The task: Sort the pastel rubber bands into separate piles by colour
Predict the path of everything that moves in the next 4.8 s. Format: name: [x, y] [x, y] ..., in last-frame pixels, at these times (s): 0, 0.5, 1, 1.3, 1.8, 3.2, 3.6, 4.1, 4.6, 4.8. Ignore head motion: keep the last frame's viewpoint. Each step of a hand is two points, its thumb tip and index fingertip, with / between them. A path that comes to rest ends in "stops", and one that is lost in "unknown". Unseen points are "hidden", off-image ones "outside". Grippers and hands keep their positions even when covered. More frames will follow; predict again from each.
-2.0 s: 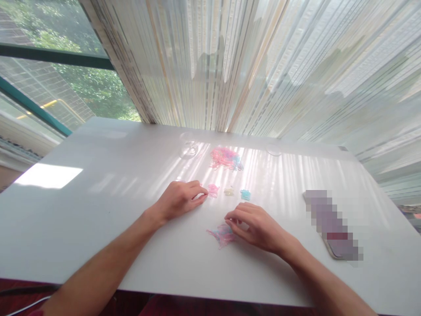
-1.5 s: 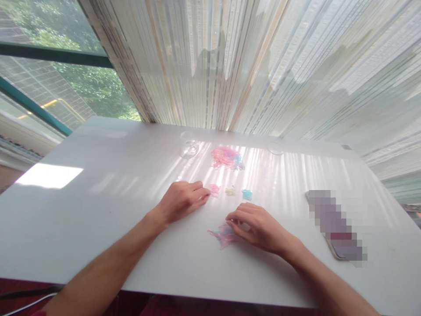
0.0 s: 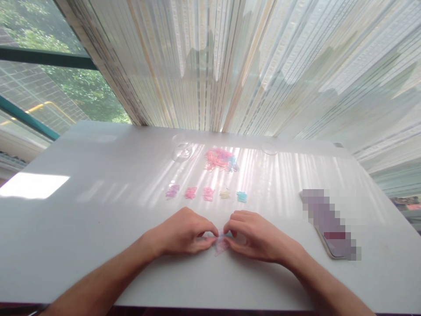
pink rubber band: [220, 235] [220, 228] [220, 222] [219, 221] [220, 221] [224, 208] [246, 185] [224, 209] [219, 211] [221, 215]
left hand: [210, 238]/[216, 241] [213, 228]/[215, 230] [209, 223]/[214, 224] [208, 221]/[213, 224] [208, 221]/[212, 224] [217, 209]/[218, 209] [239, 187]/[240, 187] [216, 212]/[216, 211] [209, 213]/[212, 214] [210, 216]/[212, 217]
right hand: [227, 239]/[227, 239] [227, 229]/[227, 233] [228, 224]/[229, 229] [229, 223]/[227, 226] [228, 224]/[227, 226] [234, 211]/[232, 214] [252, 190]/[248, 191] [235, 210]/[231, 213] [230, 215]/[228, 219] [230, 218]/[227, 218]

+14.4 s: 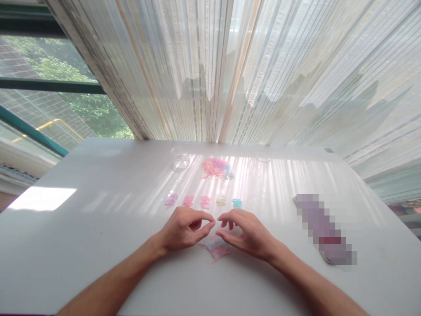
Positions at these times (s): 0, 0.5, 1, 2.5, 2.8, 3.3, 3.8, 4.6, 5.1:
pink rubber band: [216, 222] [218, 226] [218, 224] [206, 212] [188, 196] [187, 197] [187, 200] [190, 202] [213, 221]
left hand: [210, 223]/[212, 226] [210, 225]/[211, 228] [210, 224]/[211, 227] [200, 212]/[203, 214] [184, 198]/[184, 199] [183, 200]/[185, 200] [181, 203]/[182, 204] [186, 205]/[186, 206] [207, 217]/[206, 221]

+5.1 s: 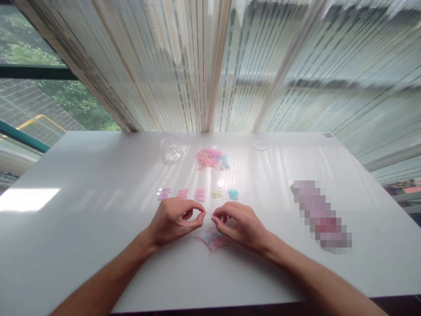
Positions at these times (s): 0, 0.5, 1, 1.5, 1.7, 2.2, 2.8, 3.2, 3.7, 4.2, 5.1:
pink rubber band: [209, 214] [210, 214] [199, 202] [198, 199] [199, 198] [198, 199] hidden hidden hidden hidden hidden
left hand: [202, 211]/[201, 214] [200, 213]/[200, 216] [194, 203]/[195, 204] [191, 199]/[191, 200] [192, 197]/[191, 200] [191, 199]/[190, 199] [204, 230]/[207, 228] [204, 236]/[207, 237] [203, 235]/[206, 236] [205, 235]/[206, 236] [204, 229]/[205, 233]
right hand: [215, 217]/[215, 220] [219, 214]/[217, 218] [217, 215]/[214, 214] [217, 215]/[214, 217] [217, 216]/[214, 218] [217, 216]/[214, 218] [226, 224]/[224, 227] [228, 237]/[227, 236] [227, 236]/[226, 237] [219, 243]/[216, 236] [217, 235]/[216, 235]

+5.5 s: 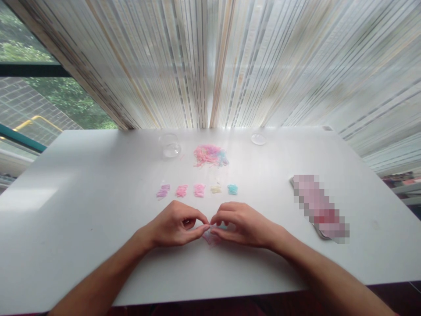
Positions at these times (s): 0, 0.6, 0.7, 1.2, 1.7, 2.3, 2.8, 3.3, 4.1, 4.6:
pink rubber band: [210, 226] [196, 208] [188, 195] [206, 206] [210, 209] [190, 195] [181, 191] [197, 192] hidden hidden
left hand: [206, 226]/[207, 229] [192, 207]/[192, 210] [186, 198]/[187, 199] [200, 206]/[203, 206] [202, 210]/[206, 210] [186, 197]/[189, 197] [177, 192]/[178, 193] [193, 194]/[195, 193] [197, 205]/[201, 205] [205, 226]/[210, 227]
right hand: [214, 232]/[213, 229] [215, 231]/[214, 229] [215, 231]/[214, 228] [215, 215]/[213, 208] [217, 212]/[215, 214] [216, 214]/[214, 213] [217, 215]/[215, 216] [217, 215]/[215, 218] [222, 230]/[222, 227] [221, 229]/[222, 229]

